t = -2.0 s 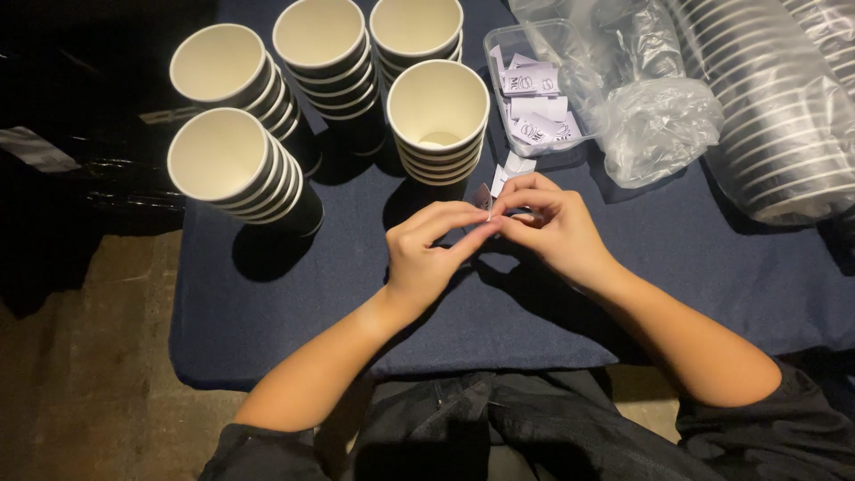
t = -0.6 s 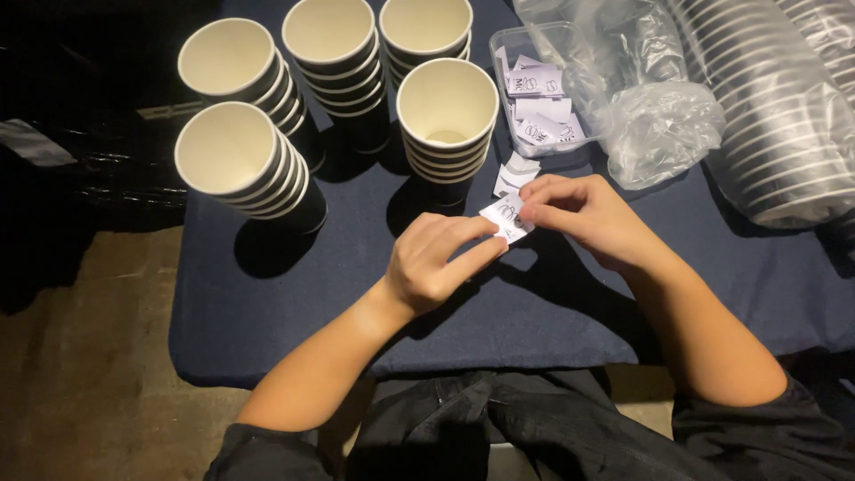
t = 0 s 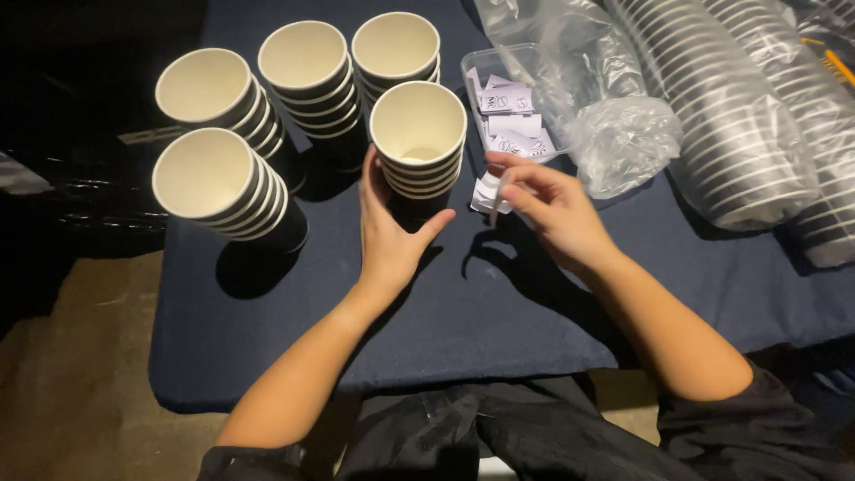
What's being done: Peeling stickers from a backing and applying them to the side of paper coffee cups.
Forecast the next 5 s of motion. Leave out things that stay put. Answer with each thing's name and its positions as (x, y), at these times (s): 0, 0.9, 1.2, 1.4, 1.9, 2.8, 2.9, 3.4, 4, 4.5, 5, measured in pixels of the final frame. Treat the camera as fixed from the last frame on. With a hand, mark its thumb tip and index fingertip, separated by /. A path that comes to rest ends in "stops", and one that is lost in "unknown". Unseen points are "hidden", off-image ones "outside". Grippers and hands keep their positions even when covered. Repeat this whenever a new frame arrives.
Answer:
stack of black paper cups: (419, 158) (418, 167) (392, 146) (405, 152) (442, 145) (437, 147) (437, 148) (435, 149) (439, 149) (438, 144) (430, 137)
black paper cup: (421, 207) (430, 225) (431, 217) (431, 229) (440, 220) (452, 219) (453, 219) (453, 221) (456, 221) (461, 219) (447, 214)
white logo sticker: (497, 203) (512, 248) (512, 203) (498, 243) (477, 235) (471, 224) (469, 224) (467, 224) (469, 223) (476, 217) (470, 215)
left hand: (448, 212)/(366, 149) (451, 234)/(411, 171) (454, 224)/(434, 184) (456, 232)/(435, 183) (446, 208)/(437, 185) (462, 219)/(446, 177) (461, 220)/(445, 176) (459, 221)/(443, 174) (464, 223)/(445, 177) (477, 270)/(448, 185) (471, 262)/(439, 178)
right hand: (503, 189)/(503, 192) (509, 224)/(500, 228) (518, 194)/(513, 197) (501, 219)/(501, 225) (494, 224)/(494, 224) (488, 217)/(493, 216) (486, 217)/(492, 215) (482, 217)/(489, 215) (479, 217)/(490, 211) (482, 214)/(497, 203) (461, 239)/(464, 191)

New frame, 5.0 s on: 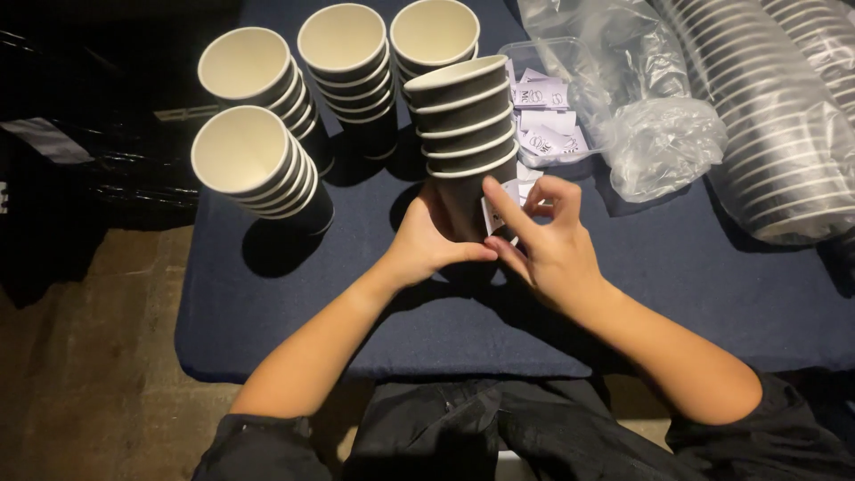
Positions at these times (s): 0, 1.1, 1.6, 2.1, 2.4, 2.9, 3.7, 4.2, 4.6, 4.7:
stack of black paper cups: (464, 128) (454, 122) (452, 127) (458, 130) (455, 131) (481, 130) (483, 146) (539, 176) (592, 144) (637, 115)
black paper cup: (474, 207) (475, 205) (474, 208) (476, 208) (476, 207) (486, 203) (466, 224) (484, 230) (503, 254) (497, 223)
white logo sticker: (498, 210) (494, 202) (497, 206) (501, 205) (501, 201) (506, 206) (478, 228) (494, 249) (507, 265) (504, 244)
left hand: (495, 258)/(468, 171) (483, 256)/(460, 173) (499, 255)/(458, 175) (502, 256)/(467, 179) (505, 258)/(465, 177) (503, 258)/(466, 165) (489, 248)/(451, 153) (512, 253)/(485, 169) (512, 257)/(506, 215) (506, 241)/(489, 175)
right hand: (487, 234)/(495, 185) (482, 258)/(512, 176) (479, 247)/(507, 176) (489, 241)/(493, 192) (501, 235)/(488, 195) (498, 246)/(471, 206) (471, 265)/(460, 196) (495, 234)/(508, 202) (573, 180)/(560, 136) (643, 143)/(592, 105)

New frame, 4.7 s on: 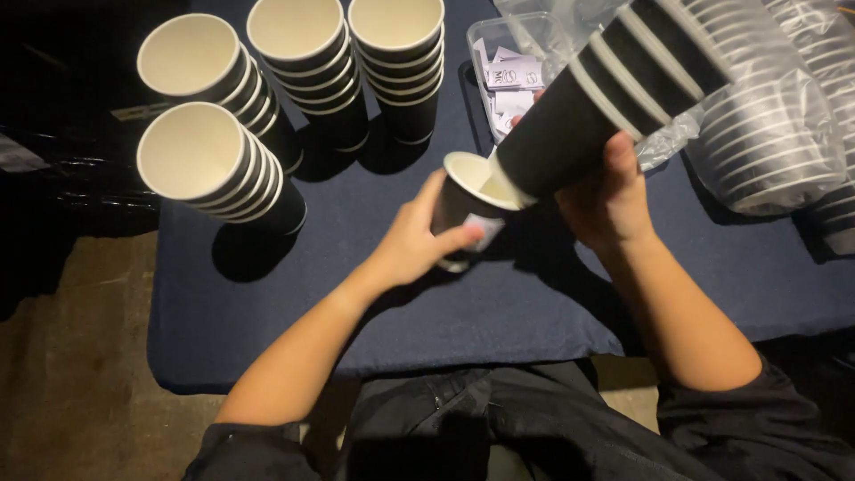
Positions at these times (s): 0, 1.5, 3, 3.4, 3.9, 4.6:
stack of black paper cups: (608, 94) (463, 168) (443, 160) stops
black paper cup: (472, 214) (465, 118) (443, 103) stops
white logo sticker: hidden hidden (538, 87) (486, 213) (487, 216) (470, 190)
left hand: (484, 230)/(464, 163) (481, 205)/(443, 142) (447, 195)/(387, 138) (466, 225)/(477, 222) (473, 230)/(480, 224) (465, 213)/(470, 203)
right hand: (617, 122)/(564, 83) (456, 211)/(479, 156) (559, 110)/(540, 70) (499, 208)/(483, 217) (495, 209)/(479, 218) (473, 213)/(471, 202)

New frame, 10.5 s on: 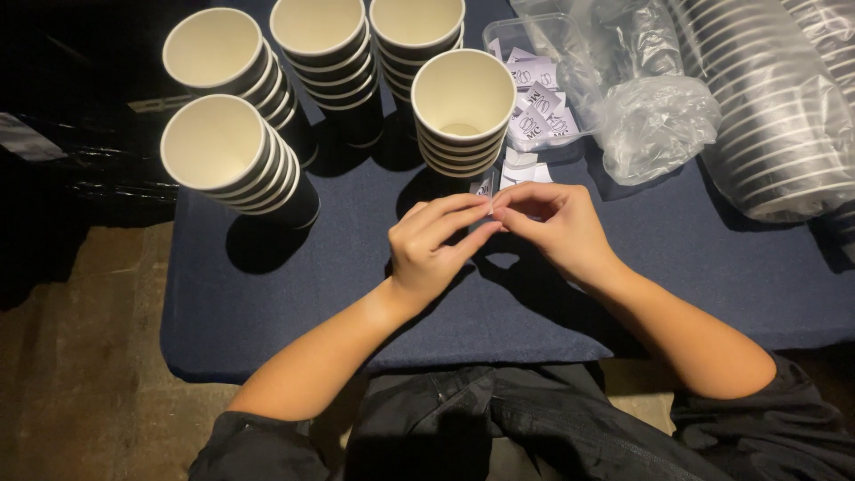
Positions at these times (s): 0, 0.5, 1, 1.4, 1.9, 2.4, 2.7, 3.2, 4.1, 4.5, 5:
black paper cup: (464, 96) (464, 96) (464, 96) (464, 96) (464, 96) (464, 96) (464, 96) (460, 85) (471, 62) (470, 63) (452, 66)
white logo sticker: (482, 188) (481, 193) (478, 186) (485, 187) (488, 182) (506, 207) (522, 187) (495, 216) (508, 208) (514, 194) (540, 140)
white sticker backing paper: hidden (493, 204) (539, 131) (529, 141) (519, 154) (510, 160) (510, 160) hidden hidden hidden hidden
left hand: (496, 220)/(492, 208) (489, 210)/(487, 212) (455, 196)/(455, 201) (464, 197)/(459, 201) (476, 203)/(470, 208) (489, 226)/(486, 219) (462, 179)/(396, 130) (482, 192)/(427, 131) (446, 168)/(459, 149) (449, 176)/(462, 147) (434, 207)/(463, 168)
right hand: (496, 214)/(496, 208) (501, 213)/(501, 205) (567, 143)/(571, 138) (555, 149)/(560, 143) (542, 154)/(536, 150) (523, 196)/(530, 210) (534, 167)/(535, 178) (510, 196)/(512, 196) (528, 188)/(529, 188) (531, 184)/(540, 172) (546, 163)/(572, 110)

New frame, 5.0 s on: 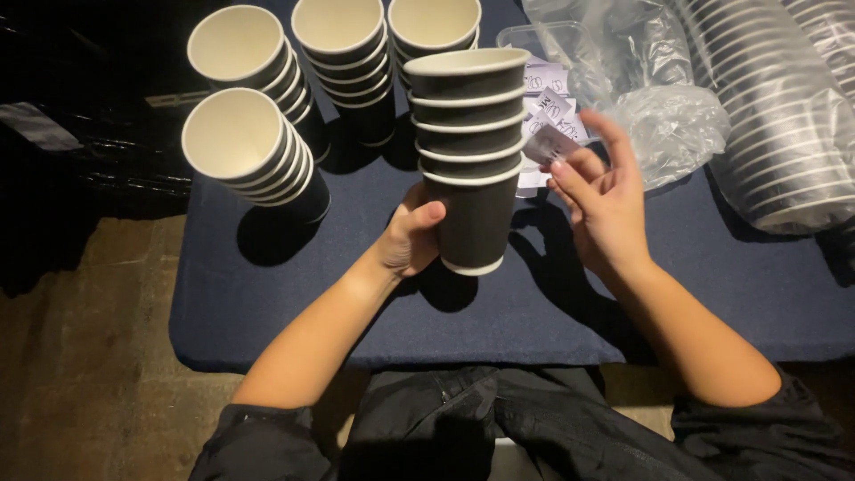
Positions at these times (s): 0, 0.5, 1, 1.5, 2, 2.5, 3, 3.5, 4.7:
stack of black paper cups: (472, 171) (493, 177) (501, 185) (496, 180) (474, 161) (480, 162) (478, 162) (477, 161) (468, 156)
black paper cup: (468, 71) (492, 87) (510, 99) (502, 93) (457, 72) (467, 76) (463, 77) (460, 76) (449, 67)
white logo sticker: (549, 146) hidden hidden hidden (574, 170) (507, 209) (504, 207) (504, 205) (483, 203)
left hand: (444, 207)/(473, 171) (477, 215)/(485, 163) (487, 221)/(489, 164) (484, 217)/(484, 156) (465, 191)/(473, 154) (464, 180)/(485, 152) (464, 178)/(486, 150) (465, 179)/(481, 150) (448, 170)/(474, 153)
right hand: (555, 168)/(581, 118) (542, 167)/(551, 161) (519, 180)/(541, 148) (542, 163)/(547, 158) (597, 163)/(603, 181) (523, 205)/(529, 219) (518, 203)/(522, 209) (518, 200)/(524, 207) (460, 244)/(505, 170)

